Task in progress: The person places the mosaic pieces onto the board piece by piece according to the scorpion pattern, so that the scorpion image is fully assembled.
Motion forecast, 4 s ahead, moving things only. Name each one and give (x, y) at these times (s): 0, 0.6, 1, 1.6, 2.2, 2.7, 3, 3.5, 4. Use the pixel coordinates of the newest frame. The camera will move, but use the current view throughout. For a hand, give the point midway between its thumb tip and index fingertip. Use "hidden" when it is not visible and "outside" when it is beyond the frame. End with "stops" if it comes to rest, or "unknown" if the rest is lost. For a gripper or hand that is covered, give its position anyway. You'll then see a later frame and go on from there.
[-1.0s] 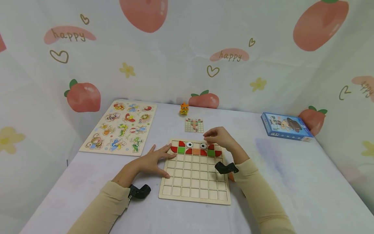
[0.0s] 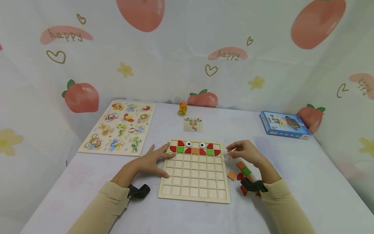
green square tile: (246, 172) (246, 172) (245, 171) (246, 170) (237, 165) (226, 160) (220, 159) (206, 157) (203, 159)
right hand: (226, 152) (241, 166) (244, 171) (244, 172) (237, 163) (225, 159) (217, 157) (204, 155) (201, 158)

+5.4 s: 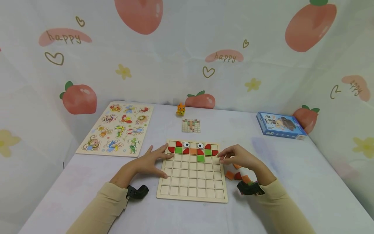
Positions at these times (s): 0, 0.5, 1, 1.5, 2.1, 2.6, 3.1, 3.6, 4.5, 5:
green square tile: (252, 186) (252, 186) (252, 186) (252, 186) (252, 187) (254, 187) (256, 186) (248, 168) (208, 154) (190, 153)
right hand: (218, 161) (235, 170) (248, 177) (250, 185) (249, 188) (252, 189) (253, 187) (247, 169) (206, 153) (189, 152)

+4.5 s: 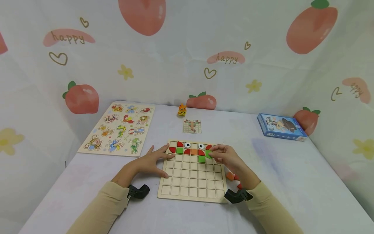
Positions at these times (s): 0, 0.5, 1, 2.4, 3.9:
green square tile: (209, 154) (191, 153) (188, 157) stops
right hand: (207, 153) (190, 153) (186, 156) (185, 157) (219, 161)

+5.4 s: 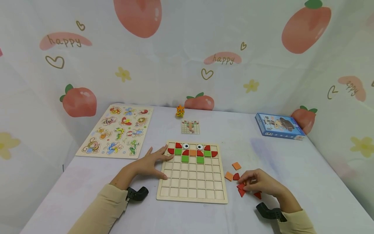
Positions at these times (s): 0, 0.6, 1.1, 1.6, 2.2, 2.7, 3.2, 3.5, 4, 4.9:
red quarter-circle tile: (241, 187) (242, 186) (243, 186) (229, 171) (208, 159) (203, 165) (201, 167) stops
right hand: (240, 188) (240, 188) (240, 189) (227, 174) (205, 163) (200, 165) (199, 167) (198, 168) (198, 168) (224, 166)

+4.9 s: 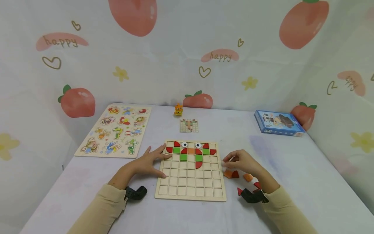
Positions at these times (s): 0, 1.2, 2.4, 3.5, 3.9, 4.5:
red quarter-circle tile: (258, 185) (258, 185) (258, 185) (252, 175) (236, 170) (204, 162)
right hand: (222, 165) (257, 185) (256, 188) (248, 176) (234, 171) (201, 161)

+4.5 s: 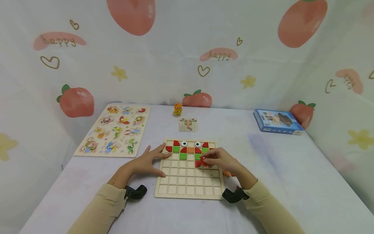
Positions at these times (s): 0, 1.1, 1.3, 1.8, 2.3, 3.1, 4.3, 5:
red quarter-circle tile: (203, 161) (183, 164) stops
orange square tile: (235, 162) (235, 162) (235, 162) (235, 162) (235, 162) (235, 162) (224, 158) (198, 156)
right hand: (200, 160) (182, 163) (182, 163) (193, 158) (216, 158) (233, 164) (222, 157) (197, 154)

